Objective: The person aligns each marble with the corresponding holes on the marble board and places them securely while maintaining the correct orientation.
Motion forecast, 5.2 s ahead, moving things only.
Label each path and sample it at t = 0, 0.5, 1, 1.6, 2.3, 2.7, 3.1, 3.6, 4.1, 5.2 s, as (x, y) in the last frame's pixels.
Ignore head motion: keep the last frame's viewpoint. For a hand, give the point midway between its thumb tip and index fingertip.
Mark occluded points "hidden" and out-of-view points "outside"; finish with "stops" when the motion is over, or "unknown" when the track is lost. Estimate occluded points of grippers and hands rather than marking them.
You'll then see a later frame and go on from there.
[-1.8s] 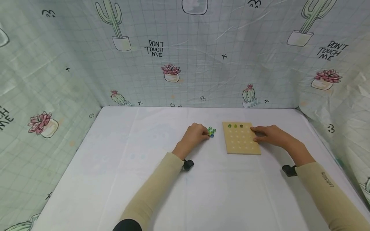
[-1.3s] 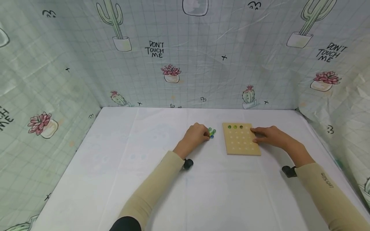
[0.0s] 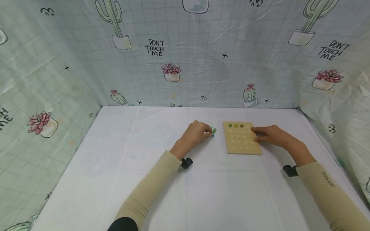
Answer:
dark amber marble: (212, 133) (218, 131) (223, 130) (228, 132) (234, 131) (241, 127) (244, 128) (249, 123) (252, 122) (249, 124)
left hand: (211, 135) (218, 132) (223, 132) (228, 133) (234, 131) (242, 127) (245, 128) (249, 123) (252, 121) (248, 124)

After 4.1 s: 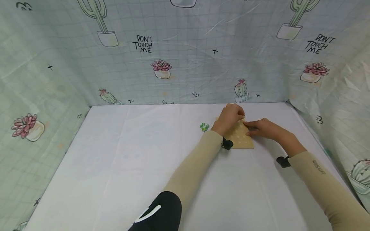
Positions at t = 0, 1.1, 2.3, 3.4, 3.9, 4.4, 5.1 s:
left hand: (244, 117) (239, 120) (224, 116) (202, 124) (200, 124) (202, 125) (203, 124)

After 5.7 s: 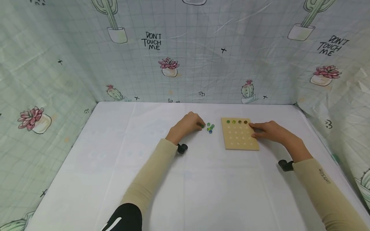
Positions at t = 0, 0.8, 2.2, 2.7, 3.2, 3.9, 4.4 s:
green glass marble: (204, 126) (201, 126) (202, 122) (207, 121) (212, 121) (219, 122) (223, 122)
left hand: (203, 128) (200, 124) (201, 122) (205, 121) (210, 122) (218, 123) (222, 122)

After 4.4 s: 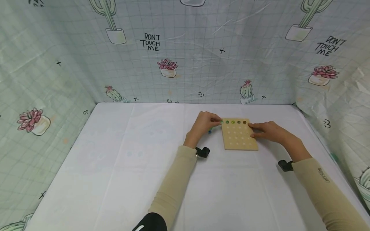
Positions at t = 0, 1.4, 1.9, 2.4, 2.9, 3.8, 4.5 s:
green glass marble: (222, 123) (228, 126) stops
left hand: (221, 123) (228, 126) (228, 126) (215, 121) (206, 124) (208, 131) (207, 132)

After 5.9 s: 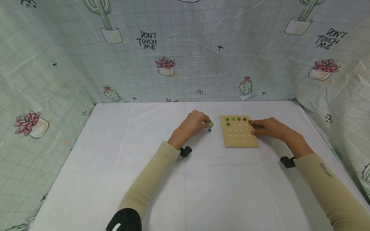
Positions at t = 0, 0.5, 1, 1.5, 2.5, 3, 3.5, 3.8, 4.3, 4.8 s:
yellow-green glass marble: (210, 124) (218, 124) (223, 124) (226, 124) (230, 123) (233, 122) stops
left hand: (210, 125) (218, 125) (223, 125) (225, 126) (231, 124) (233, 121) (235, 121) (235, 121) (234, 123) (233, 120)

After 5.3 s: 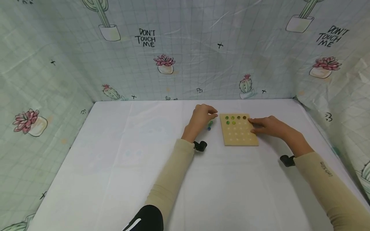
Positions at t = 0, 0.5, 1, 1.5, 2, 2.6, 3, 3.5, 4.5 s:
left hand: (216, 114) (208, 121) (206, 128) (208, 129) stops

